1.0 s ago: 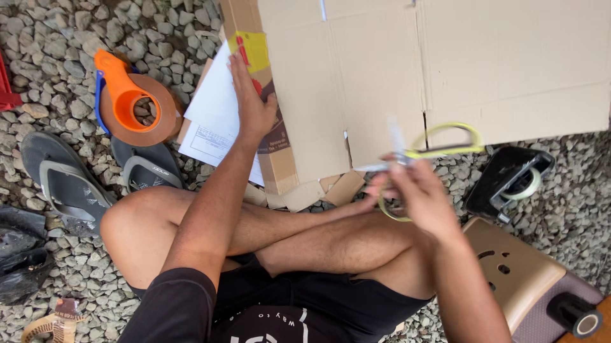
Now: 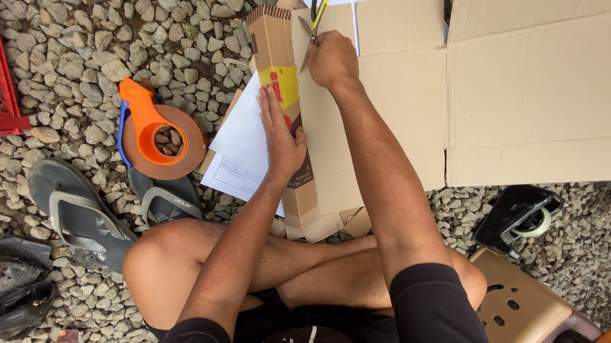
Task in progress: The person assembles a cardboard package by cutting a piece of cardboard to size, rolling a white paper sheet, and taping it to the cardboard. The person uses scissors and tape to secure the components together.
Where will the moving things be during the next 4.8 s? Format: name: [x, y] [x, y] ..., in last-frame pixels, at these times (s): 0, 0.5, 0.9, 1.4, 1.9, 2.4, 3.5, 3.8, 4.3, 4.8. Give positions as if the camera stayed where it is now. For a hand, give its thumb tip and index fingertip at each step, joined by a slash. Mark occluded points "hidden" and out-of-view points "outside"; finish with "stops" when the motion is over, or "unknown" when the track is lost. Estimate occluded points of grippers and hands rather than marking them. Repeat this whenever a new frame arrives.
yellow-handled scissors: [313, 36] [306, 28] [306, 35] [314, 79] [316, 111] [320, 127] [314, 122] [318, 154] [343, 150] [341, 155]
right hand: [310, 42]/[312, 51] [302, 35]/[309, 45] [311, 56]/[314, 56] [314, 94]/[321, 99] [316, 126]/[323, 131] [317, 140]/[324, 146] [318, 138]/[320, 143] [323, 172]/[326, 171] [315, 175]/[334, 151] [282, 188]/[303, 162]

